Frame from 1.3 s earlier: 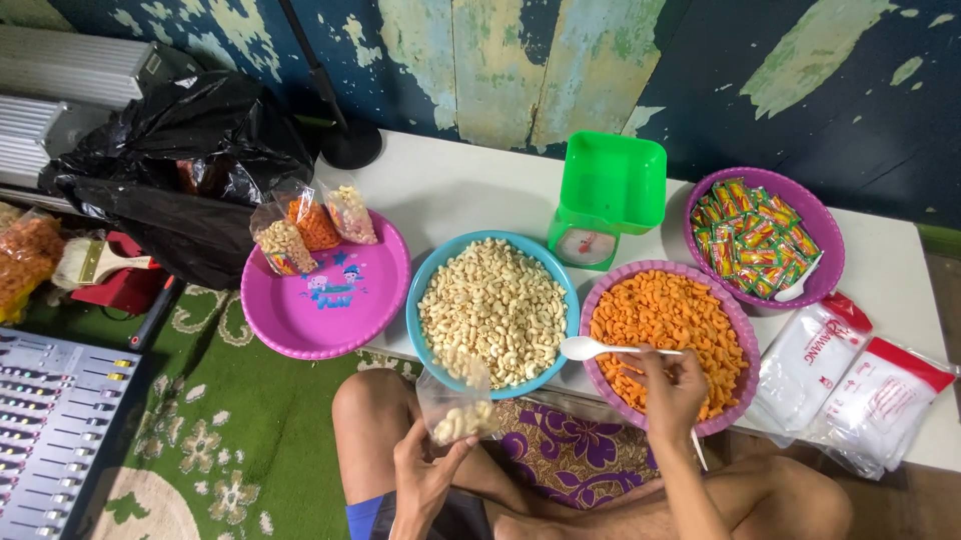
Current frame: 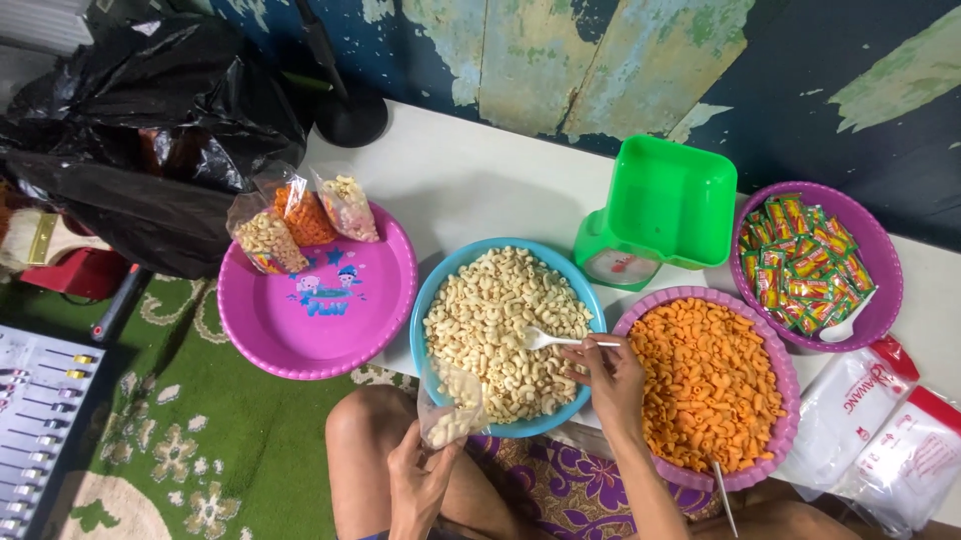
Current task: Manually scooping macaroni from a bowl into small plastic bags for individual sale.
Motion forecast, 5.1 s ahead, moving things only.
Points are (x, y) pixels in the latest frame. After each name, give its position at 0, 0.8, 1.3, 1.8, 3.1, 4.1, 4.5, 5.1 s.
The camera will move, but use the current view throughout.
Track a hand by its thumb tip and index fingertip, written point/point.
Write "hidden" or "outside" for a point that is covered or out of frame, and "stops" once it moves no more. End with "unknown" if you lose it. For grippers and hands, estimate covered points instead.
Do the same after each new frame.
white plastic spoon: (568, 341) (594, 356) (632, 422) (609, 520) outside (604, 354) (599, 355) (599, 361)
small clear plastic bag of macaroni: (452, 409) (480, 421) (536, 449) (558, 502) (544, 514) (454, 439) (460, 437) (489, 432)
left hand: (461, 440)/(449, 420) (481, 459)/(466, 426) (533, 489)/(516, 452) outside/(550, 496) outside/(540, 505) (471, 469)/(453, 438) (474, 465)/(458, 433) (489, 463)/(474, 429)
right hand: (584, 345)/(584, 339) (626, 365)/(621, 359) (679, 427)/(673, 418) outside/(633, 520) outside (621, 367)/(625, 359) (622, 365)/(623, 361) (629, 371)/(627, 369)

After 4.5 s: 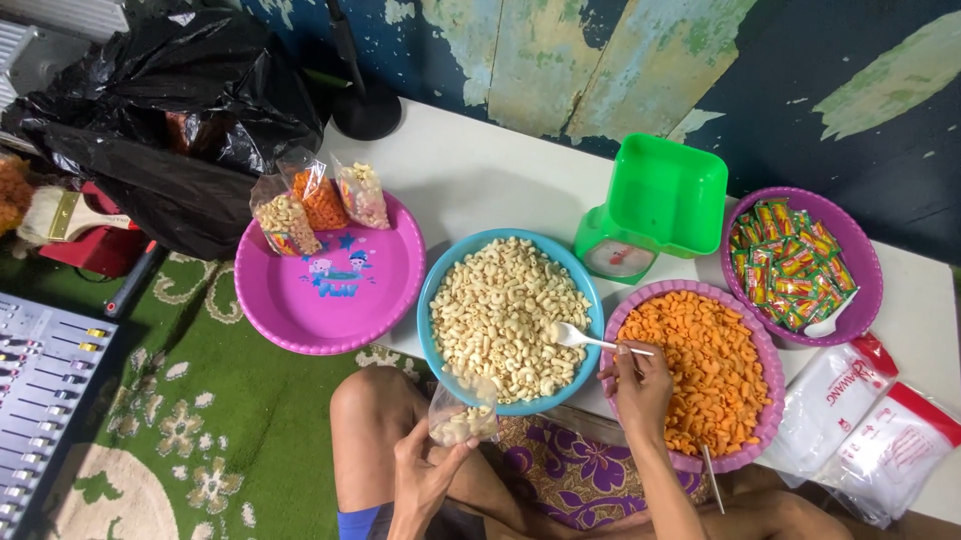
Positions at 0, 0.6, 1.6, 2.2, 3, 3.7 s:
white plastic spoon: (596, 342) (596, 345) (648, 477) (629, 529) (746, 524) hidden
small clear plastic bag of macaroni: (463, 414) (490, 410) (552, 460) (558, 476) (549, 464) (567, 477)
left hand: (475, 440)/(460, 411) (490, 438)/(476, 408) (558, 498)/(544, 453) (560, 513)/(546, 463) (552, 500)/(538, 455) (567, 526)/(564, 474)
right hand: (618, 351)/(619, 347) (624, 355)/(623, 354) (676, 503)/(671, 478) outside/(649, 538) outside/(801, 537) (576, 514)/(576, 481)

